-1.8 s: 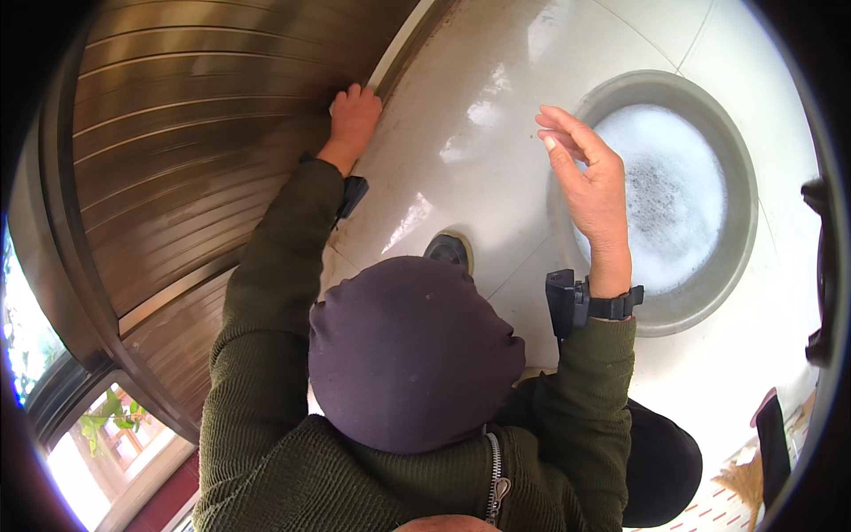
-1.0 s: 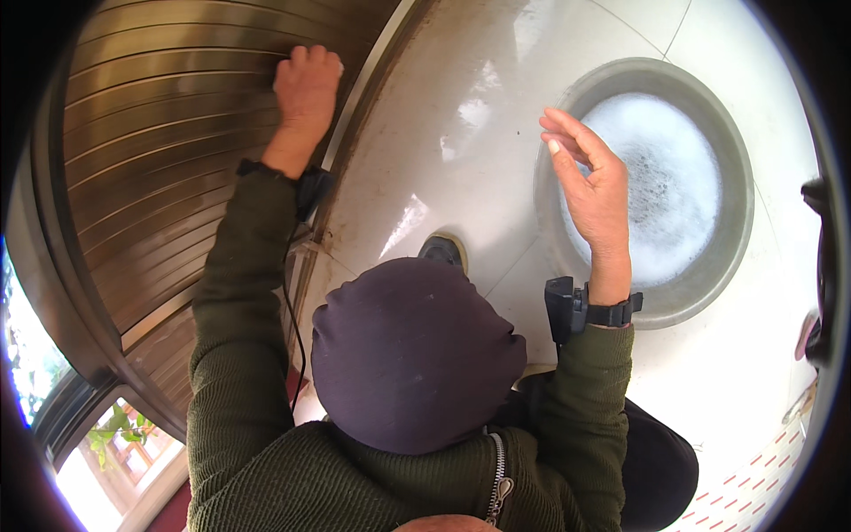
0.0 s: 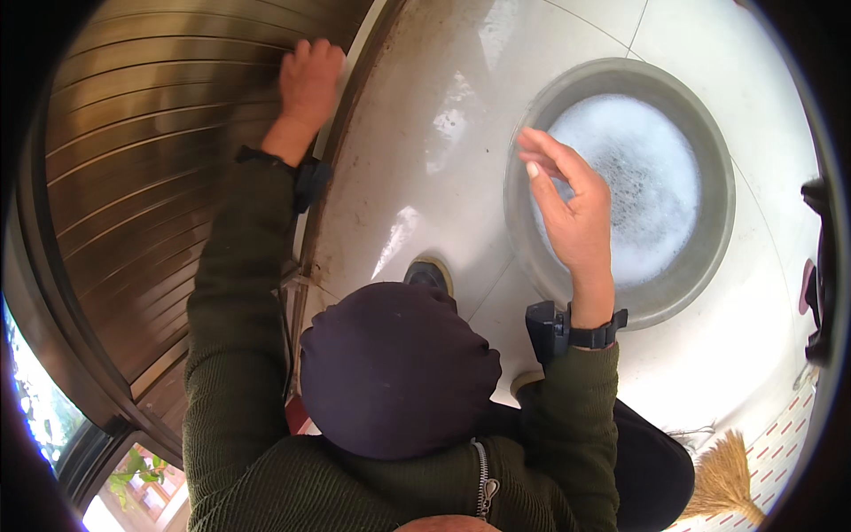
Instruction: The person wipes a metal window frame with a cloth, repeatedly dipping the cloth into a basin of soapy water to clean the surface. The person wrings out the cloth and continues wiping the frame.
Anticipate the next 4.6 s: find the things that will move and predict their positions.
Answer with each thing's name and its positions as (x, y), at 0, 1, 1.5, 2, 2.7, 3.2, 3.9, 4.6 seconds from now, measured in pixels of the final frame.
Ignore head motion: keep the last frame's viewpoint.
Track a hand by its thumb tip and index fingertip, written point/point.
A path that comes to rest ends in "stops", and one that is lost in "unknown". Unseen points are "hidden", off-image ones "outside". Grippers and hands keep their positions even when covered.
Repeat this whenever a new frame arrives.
pale pink cloth: (344, 61) outside outside (308, 158) (317, 117) (324, 117) (293, 213) (298, 220)
left hand: (331, 65)/(330, 65) outside outside (302, 166)/(305, 153) (307, 127)/(316, 108) (318, 123)/(320, 110) (292, 229)/(291, 212) (297, 229)/(295, 217)
right hand: (534, 168)/(528, 132) (561, 190)/(563, 158) (551, 177)/(550, 147) (510, 156)/(503, 124) (493, 156)/(483, 124) (507, 152)/(500, 121) (483, 144)/(473, 112) (470, 138)/(460, 107)

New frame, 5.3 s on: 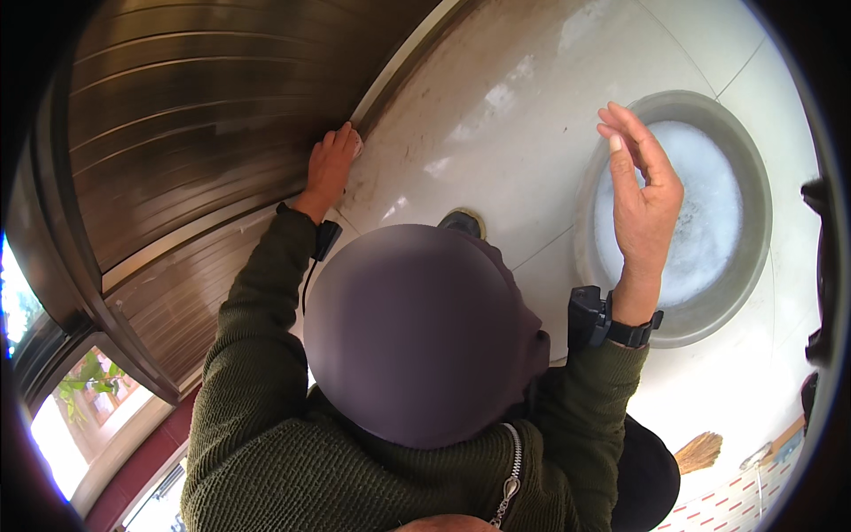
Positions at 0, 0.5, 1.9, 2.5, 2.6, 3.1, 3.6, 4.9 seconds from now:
pale pink cloth: (355, 141) (371, 118) (338, 210) (350, 177) (352, 174) (388, 122) (455, 2) outside
left hand: (345, 155)/(351, 137) (363, 130)/(371, 112) (332, 199)/(338, 195) (361, 182)/(352, 171) (364, 175)/(354, 165) (391, 122)/(389, 115) (459, 3)/outside outside
right hand: (614, 137)/(613, 109) (612, 131)/(610, 100) (608, 131)/(604, 105) (609, 138)/(607, 109) (604, 139)/(601, 110) (601, 139)/(598, 112) (621, 157)/(622, 132) (644, 215)/(652, 193)

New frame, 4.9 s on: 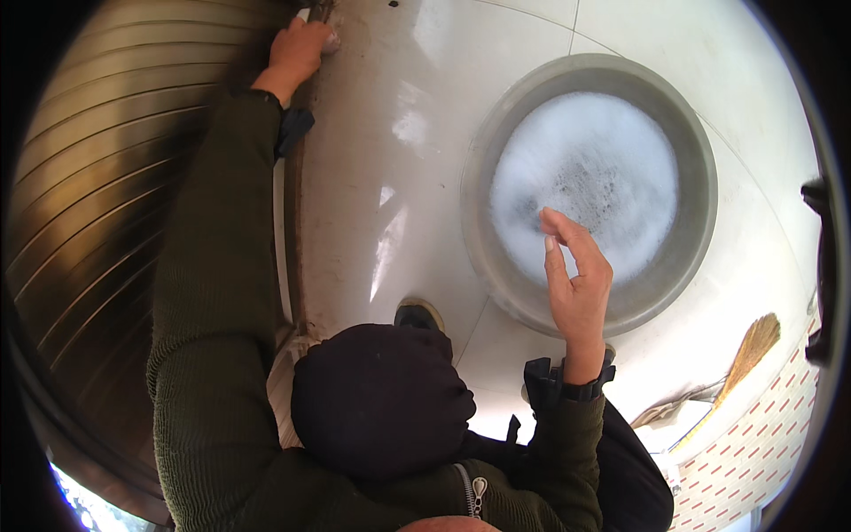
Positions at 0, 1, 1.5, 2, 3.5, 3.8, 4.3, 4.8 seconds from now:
pale pink cloth: (326, 37) (307, 323) (454, 203) (588, 174) (593, 171) (614, 191) (599, 182) (592, 199)
left hand: (310, 46)/(330, 31) (299, 325)/(299, 309) (471, 227)/(470, 155) (555, 167)/(579, 138) (553, 135)/(550, 143) (631, 193)/(622, 197) (597, 182)/(586, 184) (594, 139)/(602, 157)
right hand: (552, 243)/(550, 216) (514, 212)/(501, 183) (491, 232)/(488, 163) (612, 203)/(615, 182) (610, 203)/(614, 183) (634, 199)/(619, 185) (613, 197)/(599, 184) (604, 219)/(593, 194)

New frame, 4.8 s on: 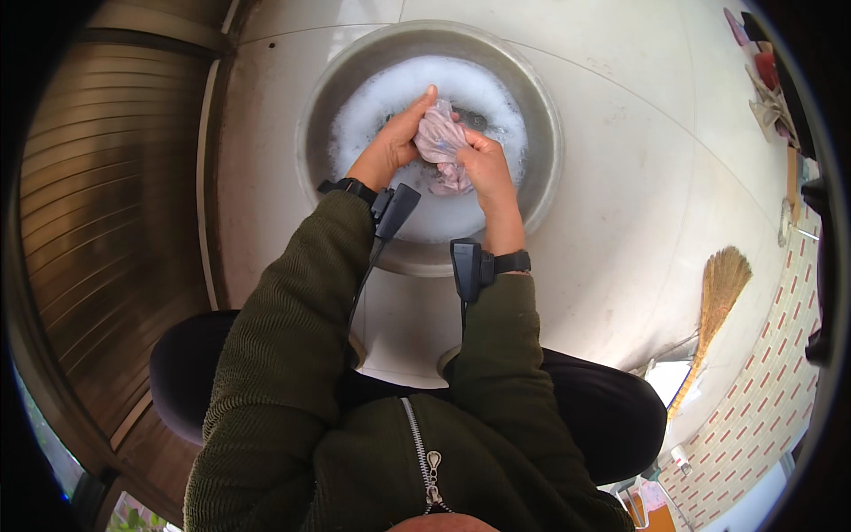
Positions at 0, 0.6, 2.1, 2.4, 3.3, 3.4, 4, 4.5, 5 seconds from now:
pale pink cloth: (443, 144) (491, 141) (464, 124) (463, 128) (469, 124) (468, 129) (468, 126) (480, 128) (477, 117)
left hand: (433, 90)/(451, 106) (507, 146)/(500, 141) (448, 111)/(428, 121) (468, 138)/(444, 130) (496, 139)/(479, 135) (443, 109)/(428, 114) (449, 111)/(437, 108) (502, 146)/(488, 135) (499, 149)/(484, 142)
right hand: (456, 155)/(438, 136) (499, 135)/(483, 128) (474, 138)/(484, 113) (486, 136)/(475, 134) (490, 139)/(475, 127) (481, 136)/(482, 119) (484, 133)/(474, 118) (496, 135)/(481, 122) (491, 139)/(477, 130)

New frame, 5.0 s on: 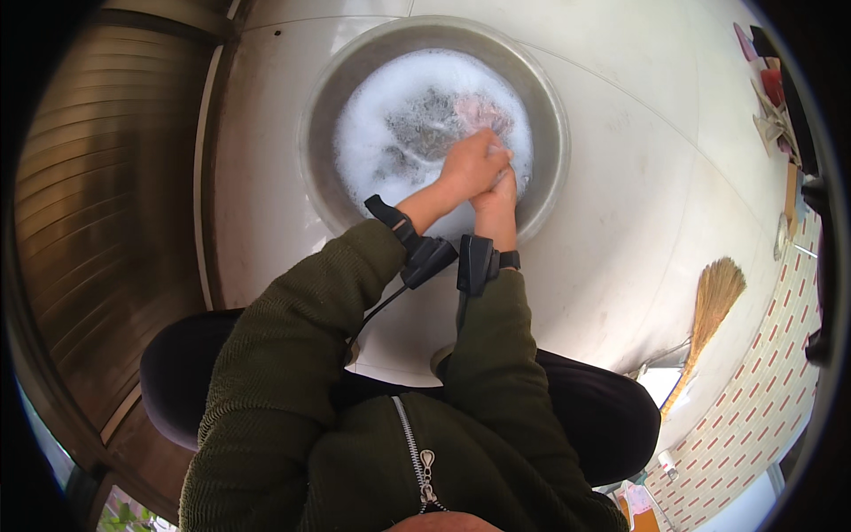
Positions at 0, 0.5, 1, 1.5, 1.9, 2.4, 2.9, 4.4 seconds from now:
pale pink cloth: (483, 117) (479, 117) (466, 117) (461, 119) (485, 134) (462, 133) (445, 119) (468, 101)
left hand: (503, 151)/(488, 143) (482, 141)/(472, 134) (443, 112)/(436, 121) (422, 100)/(406, 95) (476, 128)/(465, 131) (473, 136)/(459, 130) (427, 83)/(418, 85) (458, 76)/(450, 70)
right hand: (495, 141)/(482, 130) (494, 143)/(478, 137) (495, 145)/(478, 146) (484, 142)/(469, 137) (488, 139)/(481, 127) (507, 145)/(488, 143) (499, 132)/(491, 123) (466, 137)/(474, 120)

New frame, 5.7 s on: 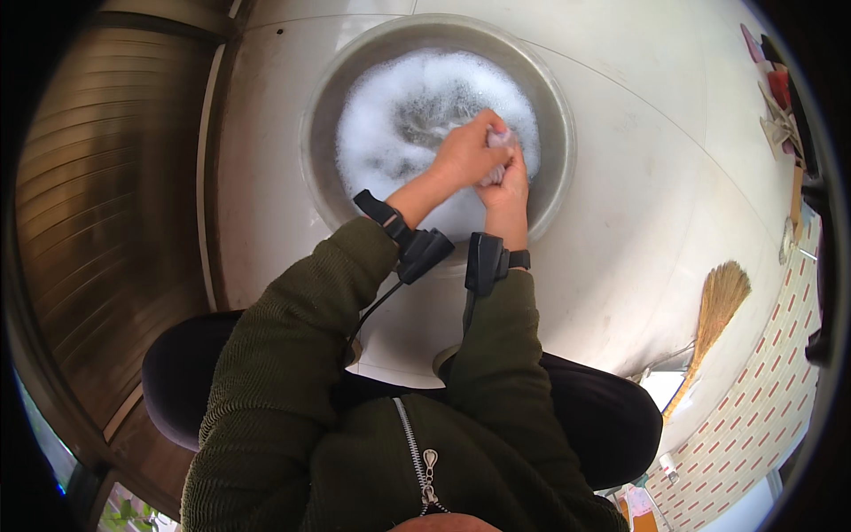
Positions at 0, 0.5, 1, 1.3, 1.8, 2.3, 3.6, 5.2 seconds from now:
pale pink cloth: (497, 148) (463, 136) (461, 120) (481, 131) (487, 133) (475, 134) (447, 112) (466, 121)
left hand: (504, 150)/(497, 135) (453, 130)/(453, 127) (424, 98)/(406, 94) (516, 157)/(501, 146) (500, 146)/(489, 145) (460, 125)/(445, 116) (445, 116)/(425, 107) (459, 114)/(445, 96)
right hand: (511, 136)/(492, 129) (500, 144)/(483, 142) (492, 147)/(495, 149) (508, 138)/(490, 128) (506, 141)/(485, 137) (498, 142)/(487, 145) (508, 142)/(495, 139) (510, 131)/(504, 118)

